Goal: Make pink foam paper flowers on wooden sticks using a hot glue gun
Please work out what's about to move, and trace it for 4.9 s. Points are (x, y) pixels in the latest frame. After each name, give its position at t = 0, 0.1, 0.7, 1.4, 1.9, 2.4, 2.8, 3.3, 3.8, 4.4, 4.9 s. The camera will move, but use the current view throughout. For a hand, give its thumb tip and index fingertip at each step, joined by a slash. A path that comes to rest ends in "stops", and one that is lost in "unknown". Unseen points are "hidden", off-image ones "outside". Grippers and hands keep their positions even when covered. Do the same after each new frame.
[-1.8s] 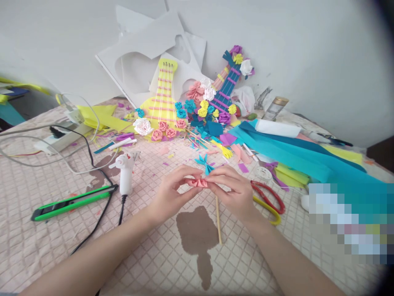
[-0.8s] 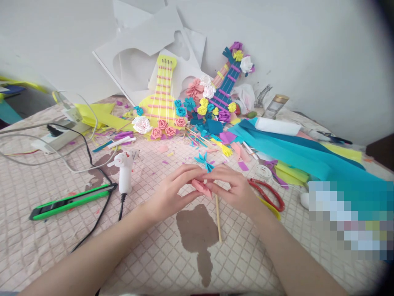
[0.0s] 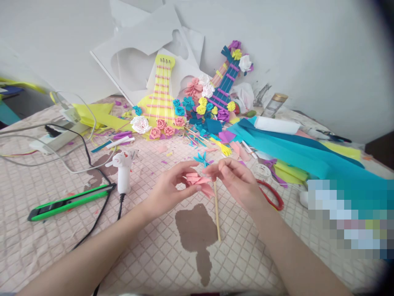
pink foam paper flower: (198, 182) (198, 183) (195, 177) (195, 179) (189, 166) (181, 166) (178, 163) (178, 164) (182, 165) (187, 167) (182, 166)
left hand: (201, 188)/(200, 167) (201, 188)/(200, 168) (198, 179)/(195, 165) (199, 181)/(195, 168) (188, 170)/(188, 163) (182, 162)/(182, 164) (181, 159)/(178, 160) (182, 160)/(179, 160) (183, 163)/(183, 161) (187, 165)/(187, 162) (179, 166)/(183, 164)
right hand: (222, 169)/(219, 175) (223, 166)/(221, 172) (214, 174)/(208, 169) (215, 168)/(213, 176) (227, 160)/(226, 164) (308, 140)/(309, 141) (333, 145)/(329, 145) (273, 149)/(274, 153) (256, 152)/(259, 140) (233, 164)/(229, 176) (266, 144)/(264, 152)

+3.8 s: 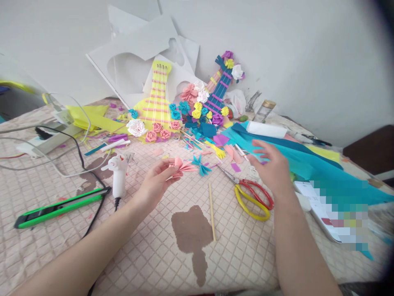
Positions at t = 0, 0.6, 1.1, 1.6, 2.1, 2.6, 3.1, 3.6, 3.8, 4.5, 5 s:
pink foam paper flower: (179, 168) (183, 169) (178, 168) (198, 182) (205, 211) (193, 185) (199, 189) (197, 189) (196, 188) (199, 191) (196, 191)
left hand: (180, 166)/(179, 164) (183, 168)/(183, 165) (176, 169)/(179, 167) (194, 183)/(194, 176) (201, 215)/(210, 204) (195, 190)/(200, 183) (195, 192)/(201, 189) (195, 193)/(202, 184) (195, 194)/(203, 185) (198, 196)/(203, 183) (200, 198)/(200, 193)
right hand: (248, 155)/(250, 143) (227, 166)/(223, 178) (256, 148)/(255, 155) (193, 191)/(192, 189) (243, 158)/(239, 154) (206, 186)/(203, 177) (201, 192)/(200, 187) (201, 192)/(203, 191) (202, 192)/(205, 190) (201, 196)/(199, 193) (202, 197)/(200, 195)

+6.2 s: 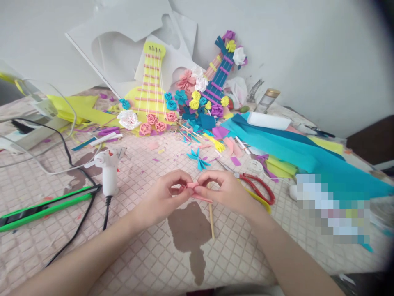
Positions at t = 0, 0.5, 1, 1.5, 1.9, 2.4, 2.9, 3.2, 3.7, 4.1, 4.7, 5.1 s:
pink foam paper flower: (196, 189) (195, 187) (192, 182) (194, 186) (194, 191) (189, 194) stops
wooden stick: (211, 211) (211, 211) (212, 163) (204, 173) (205, 177) (198, 182) (210, 180) (208, 181) (189, 177) (186, 177) (189, 184) (183, 177)
left hand: (196, 189)/(194, 191) (194, 184)/(194, 188) (191, 181)/(192, 185) (193, 181)/(193, 188) (195, 184)/(197, 191) (189, 180)/(189, 175) (165, 156)/(163, 168) (177, 165)/(177, 156) (174, 162)/(175, 171) (173, 160)/(173, 170) (176, 164)/(174, 176) (166, 158)/(165, 170)
right hand: (194, 189)/(194, 189) (203, 187)/(212, 195) (215, 166)/(212, 173) (205, 175)/(200, 178) (201, 181)/(201, 182) (197, 186)/(198, 187) (203, 175)/(200, 181) (205, 177)/(198, 174) (202, 179)/(206, 189) (239, 150)/(240, 150) (197, 196)/(194, 197) (214, 173)/(217, 183)

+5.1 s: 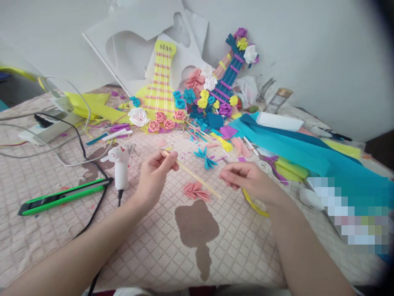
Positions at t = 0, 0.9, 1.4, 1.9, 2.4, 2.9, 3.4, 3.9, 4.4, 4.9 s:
pink foam paper flower: (197, 192) (197, 192) (197, 192) (197, 192) (197, 192) (197, 192) (197, 190) (194, 182) (199, 178) (200, 175)
wooden stick: (192, 173) (188, 167) (187, 165) (181, 163) (191, 167) (207, 174) (222, 165) (217, 166) (205, 173) (203, 186)
left hand: (175, 154)/(174, 166) (170, 151)/(166, 167) (170, 152)/(167, 168) (170, 152)/(169, 167) (173, 152)/(175, 162) (196, 172)/(196, 172) (202, 184)/(197, 183) (197, 181)/(193, 183) (199, 176)/(197, 178) (198, 179)/(202, 179)
right hand: (223, 172)/(225, 182) (208, 183)/(202, 178) (220, 168)/(220, 174) (286, 140)/(283, 154) (213, 182)/(211, 182) (213, 180)/(207, 183) (218, 168)/(221, 175) (212, 168)/(211, 179) (208, 176)/(200, 176) (207, 188)/(200, 185)

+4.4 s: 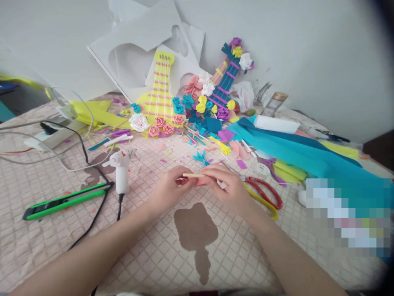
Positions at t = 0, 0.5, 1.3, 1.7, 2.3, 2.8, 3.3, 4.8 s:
pink foam paper flower: (197, 181) (197, 178) (197, 178) (198, 181) (197, 179) (198, 181) (199, 184) (200, 189)
wooden stick: (203, 176) (200, 189) (226, 181) (216, 180) (202, 179) (204, 178) (204, 178) (207, 180)
left hand: (197, 179)/(196, 181) (196, 182)/(200, 182) (197, 175)/(196, 179) (201, 176)/(199, 180) (203, 181)/(200, 179) (201, 178)/(201, 179) (202, 180)/(203, 182) (203, 181)/(204, 189)
right hand: (205, 179)/(199, 179) (205, 191)/(198, 188) (211, 179)/(213, 169) (218, 170)/(216, 183) (206, 181)/(203, 181) (206, 179)/(204, 181) (206, 179)/(200, 176) (203, 180)/(202, 182)

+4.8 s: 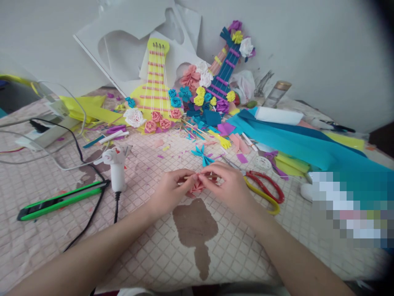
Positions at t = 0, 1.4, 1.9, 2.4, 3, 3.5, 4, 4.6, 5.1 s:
wooden stick: (206, 176) (205, 175) (205, 176) (205, 177) (206, 178) (206, 175) (204, 177) (208, 189) (205, 188)
left hand: (201, 177)/(203, 185) (204, 182)/(201, 182) (202, 182)/(202, 182) (199, 179)/(200, 184) (201, 182)/(201, 181) (202, 180)/(201, 177) (198, 177)/(198, 181) (198, 183)/(200, 179) (197, 185)/(199, 177)
right hand: (202, 176)/(201, 178) (202, 175)/(206, 174) (202, 178)/(203, 175) (203, 179)/(204, 176) (203, 177)/(206, 175) (204, 176)/(207, 174) (203, 177)/(204, 177) (205, 181)/(201, 188) (205, 183)/(201, 188)

